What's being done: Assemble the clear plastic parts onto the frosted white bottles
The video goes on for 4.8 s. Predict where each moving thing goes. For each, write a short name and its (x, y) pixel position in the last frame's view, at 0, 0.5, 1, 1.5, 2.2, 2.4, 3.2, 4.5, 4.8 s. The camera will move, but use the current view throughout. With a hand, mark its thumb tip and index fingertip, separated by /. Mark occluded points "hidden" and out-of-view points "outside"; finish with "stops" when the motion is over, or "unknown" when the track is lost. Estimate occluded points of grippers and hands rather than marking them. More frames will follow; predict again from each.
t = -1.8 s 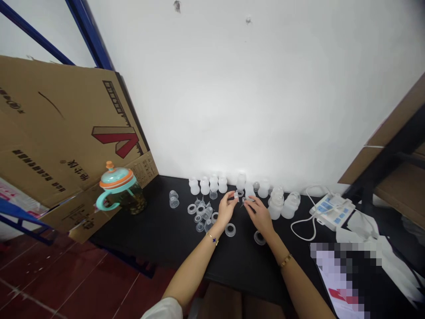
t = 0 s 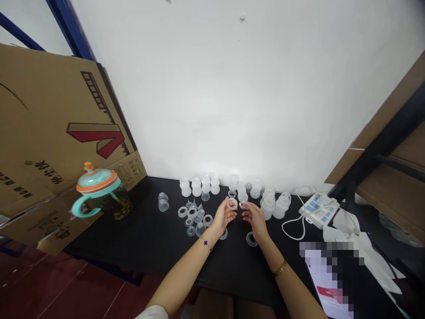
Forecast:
left hand: (227, 197)/(234, 203) (227, 201)/(232, 203) (227, 200)/(232, 202) (226, 199)/(232, 201) (226, 196)/(232, 200) (228, 197)/(232, 200) (236, 207)/(233, 196) (226, 194)/(231, 199) (229, 197)/(230, 199)

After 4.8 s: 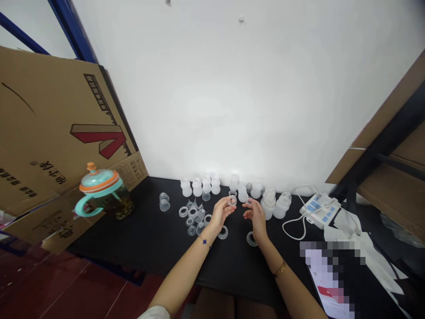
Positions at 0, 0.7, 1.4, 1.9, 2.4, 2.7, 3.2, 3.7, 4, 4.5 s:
clear silicone nipple: (248, 203) (244, 202) (241, 202) (238, 203) stops
right hand: (252, 200)/(247, 200) (247, 201)/(246, 196) (241, 205)/(243, 196) (238, 207)/(240, 200) stops

